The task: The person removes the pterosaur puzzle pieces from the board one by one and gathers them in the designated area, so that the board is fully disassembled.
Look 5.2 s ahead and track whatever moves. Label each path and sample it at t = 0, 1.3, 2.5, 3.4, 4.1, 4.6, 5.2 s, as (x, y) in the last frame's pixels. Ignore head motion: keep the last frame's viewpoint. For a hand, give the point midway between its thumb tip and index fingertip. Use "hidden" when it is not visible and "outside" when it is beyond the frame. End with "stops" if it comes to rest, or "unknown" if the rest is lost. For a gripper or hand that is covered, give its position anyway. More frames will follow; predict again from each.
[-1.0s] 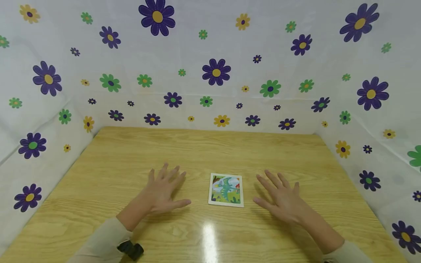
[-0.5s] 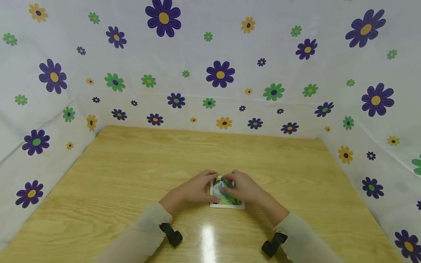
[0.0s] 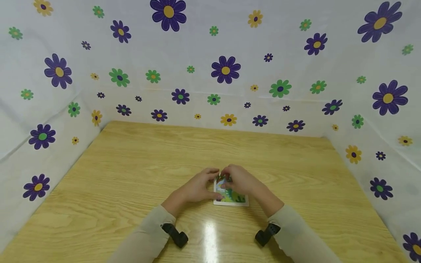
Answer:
puzzle corner piece with brown branch: (222, 178) (223, 180) (251, 179) hidden hidden hidden hidden
left hand: (222, 180) (222, 181) (224, 189) stops
right hand: (222, 180) (224, 177) (253, 174) (234, 178) (234, 177) (234, 177) (242, 175)

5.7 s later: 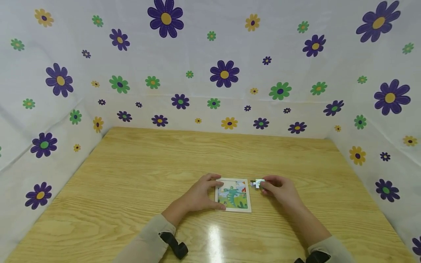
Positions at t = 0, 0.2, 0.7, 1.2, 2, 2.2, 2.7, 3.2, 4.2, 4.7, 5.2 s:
puzzle edge piece with teal dinosaur head: (259, 183) (265, 183) stops
pale blue puzzle corner piece with red patch: (242, 186) (242, 186) (242, 186) (242, 186) (242, 186) (242, 185) (244, 183) (247, 185) (279, 181) (282, 182) (281, 184)
right hand: (261, 179) (266, 179) (267, 180) (263, 178) (238, 186) (238, 186) (242, 179) (249, 179) (279, 176) (282, 178) (282, 179)

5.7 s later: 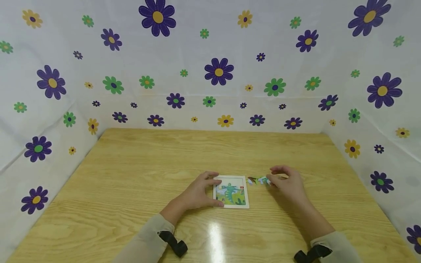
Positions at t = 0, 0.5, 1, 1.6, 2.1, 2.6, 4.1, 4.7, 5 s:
pale blue and white puzzle edge piece: (220, 191) (220, 191) (220, 191) (221, 191) (221, 191) (221, 189) (237, 191) (252, 188) (251, 187)
right hand: (268, 172) (232, 181) (225, 189) (224, 189) (224, 190) (223, 189) (237, 188) (251, 184) (250, 187)

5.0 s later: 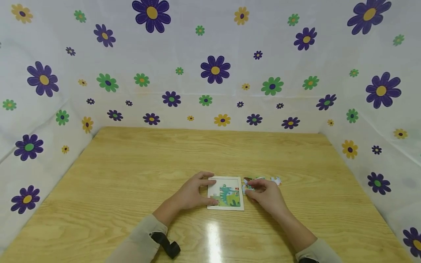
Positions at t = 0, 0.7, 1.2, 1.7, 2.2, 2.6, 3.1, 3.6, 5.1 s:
teal dinosaur body puzzle piece: (225, 191) (225, 191) (225, 191) (225, 191) (227, 192) (228, 190) (231, 192) (248, 189) (260, 189)
right hand: (246, 187) (243, 186) (226, 188) (225, 189) (227, 187) (230, 185) (234, 187) (250, 186) (261, 186)

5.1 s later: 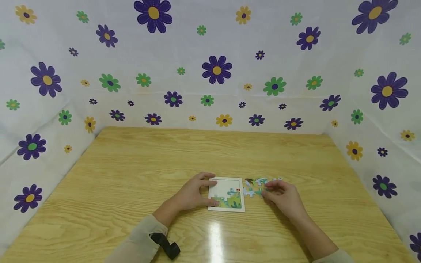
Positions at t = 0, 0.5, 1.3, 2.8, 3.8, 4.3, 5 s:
puzzle edge piece with teal and red details: (235, 193) (235, 193) (235, 193) (236, 192) (260, 192) (280, 193) (279, 193)
right hand: (263, 188) (244, 188) (237, 191) (236, 189) (260, 189) (279, 189) (280, 190)

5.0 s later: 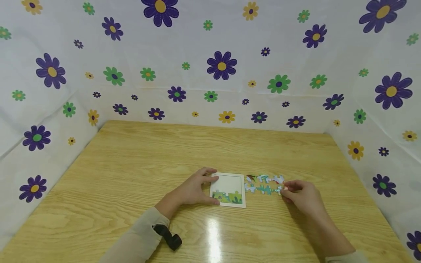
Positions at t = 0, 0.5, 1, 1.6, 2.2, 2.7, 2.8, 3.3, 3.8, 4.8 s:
green foliage puzzle corner piece: (218, 197) (218, 197) (218, 197) (218, 197) (218, 197) (217, 195) (218, 195) (218, 194) (229, 193) (251, 200)
right hand: (281, 187) (276, 186) (255, 186) (229, 189) (218, 192) (220, 191) (221, 191) (221, 190) (231, 185) (253, 194)

